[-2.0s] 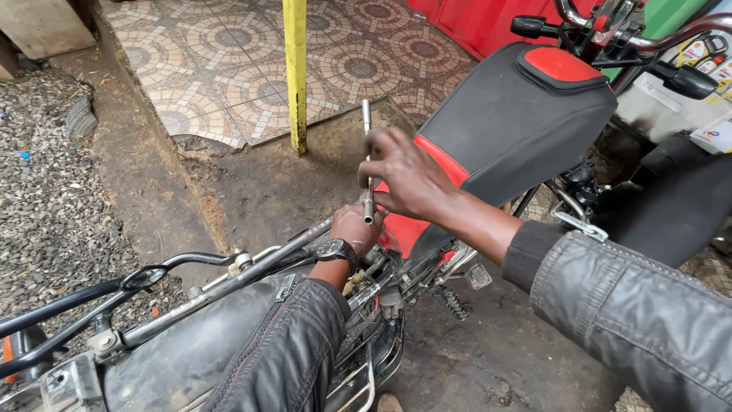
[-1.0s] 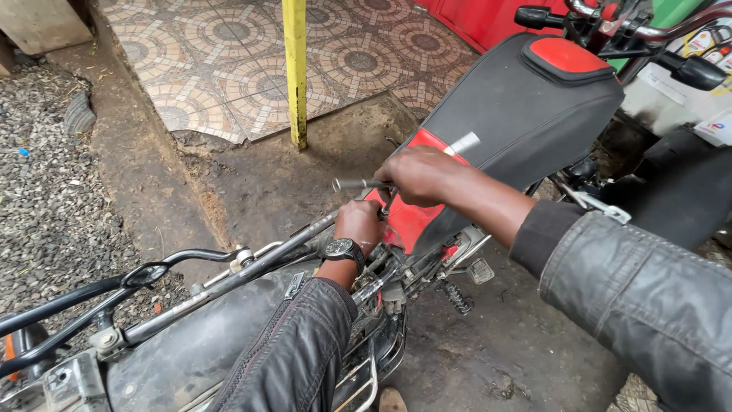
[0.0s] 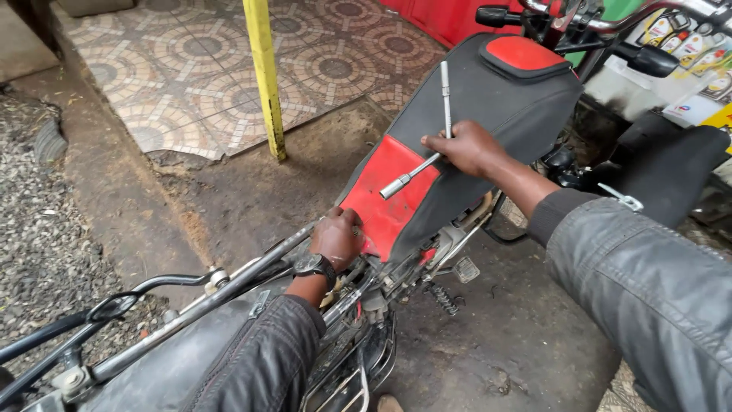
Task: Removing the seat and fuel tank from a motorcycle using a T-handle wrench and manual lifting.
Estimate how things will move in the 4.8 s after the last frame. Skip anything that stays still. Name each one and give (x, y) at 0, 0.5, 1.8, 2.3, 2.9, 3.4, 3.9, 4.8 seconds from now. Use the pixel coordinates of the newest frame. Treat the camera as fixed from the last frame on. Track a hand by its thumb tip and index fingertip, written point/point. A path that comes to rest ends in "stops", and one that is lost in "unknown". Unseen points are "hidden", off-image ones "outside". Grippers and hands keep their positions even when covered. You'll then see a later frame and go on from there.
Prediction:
silver T-handle socket wrench: (448, 145) (448, 142) (485, 406) (606, 386) outside outside outside (633, 182)
small metal bolt: hidden hidden (452, 387) (565, 360) (680, 334) outside hidden hidden
left hand: (359, 233)/(357, 226) (355, 227)/(352, 224) (460, 399)/(465, 365) unknown
right hand: (424, 144)/(439, 156) (425, 142)/(438, 154) (460, 372)/(443, 354) unknown

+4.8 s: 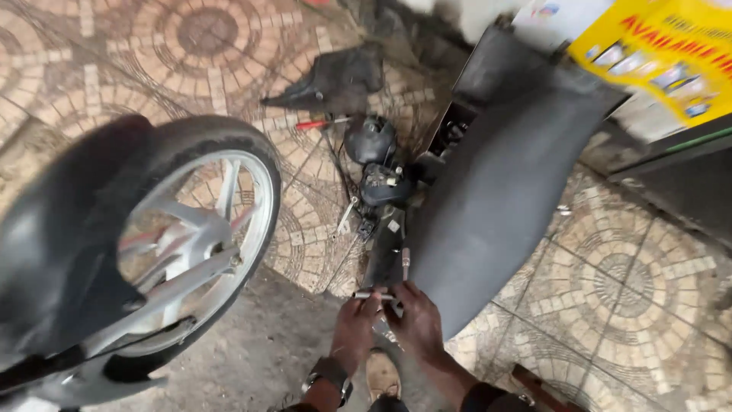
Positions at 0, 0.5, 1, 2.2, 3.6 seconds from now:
silver T-handle socket wrench: (396, 294) (395, 258) (399, 259) (392, 251) outside
left hand: (378, 295)/(388, 289) (367, 259)/(372, 259) (349, 282)/(350, 281) (332, 320)/(336, 317) outside
right hand: (390, 305)/(388, 299) (397, 255)/(394, 254) (401, 258)/(402, 256) (392, 252)/(398, 243) outside

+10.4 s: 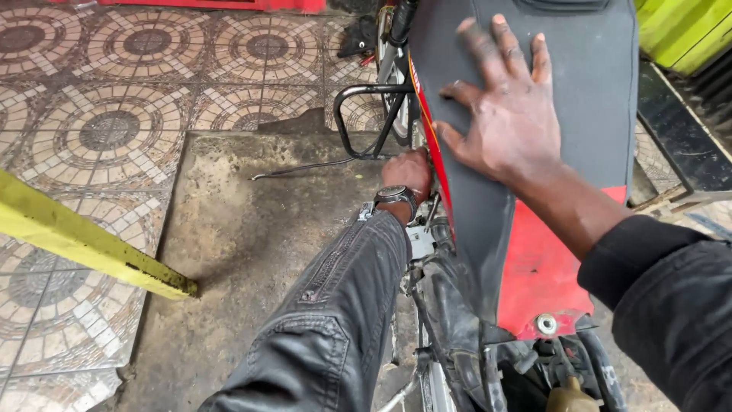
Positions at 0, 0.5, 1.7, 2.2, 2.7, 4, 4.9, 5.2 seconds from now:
left hand: (420, 167)/(423, 161) (420, 171)/(420, 161) (442, 174)/(438, 180) (442, 168)/(431, 175) (440, 175)/(443, 172) (447, 190)/(446, 177) (423, 147)/(427, 159) (426, 162)/(427, 177)

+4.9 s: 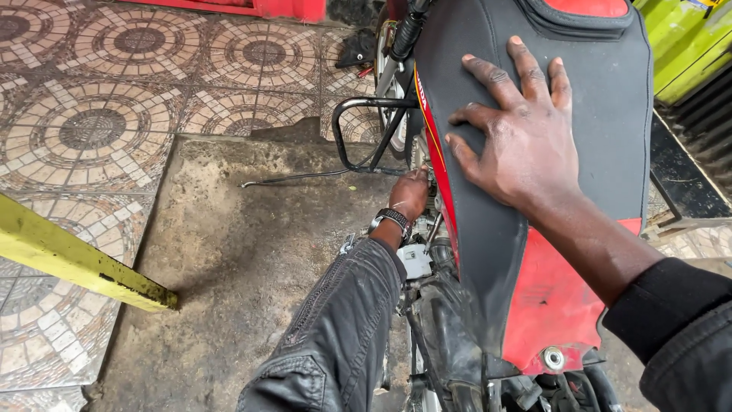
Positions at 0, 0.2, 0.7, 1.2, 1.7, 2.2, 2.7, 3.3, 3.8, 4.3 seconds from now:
black and red covered fuel tank: (538, 166) (538, 166) (549, 178) (554, 191) (547, 178) (577, 170) (574, 150) (571, 192) (585, 190) (631, 224)
left hand: (423, 166)/(426, 177) (427, 182)/(426, 197) (518, 310)/(483, 285) (540, 317)/(460, 273) (539, 311)/(487, 273) (573, 305)/(470, 274) (553, 285)/(465, 283) (521, 326)/(462, 316) (549, 325)/(488, 319) (566, 379)/(489, 353)
right hand: (449, 139)/(457, 118) (447, 138)/(455, 123) (465, 114)/(488, 93) (546, 101)/(569, 97) (641, 210)/(587, 218) (697, 217)/(607, 204) (681, 227)/(598, 223) (678, 282)/(601, 267) (707, 273)/(625, 261) (720, 317)/(670, 300)

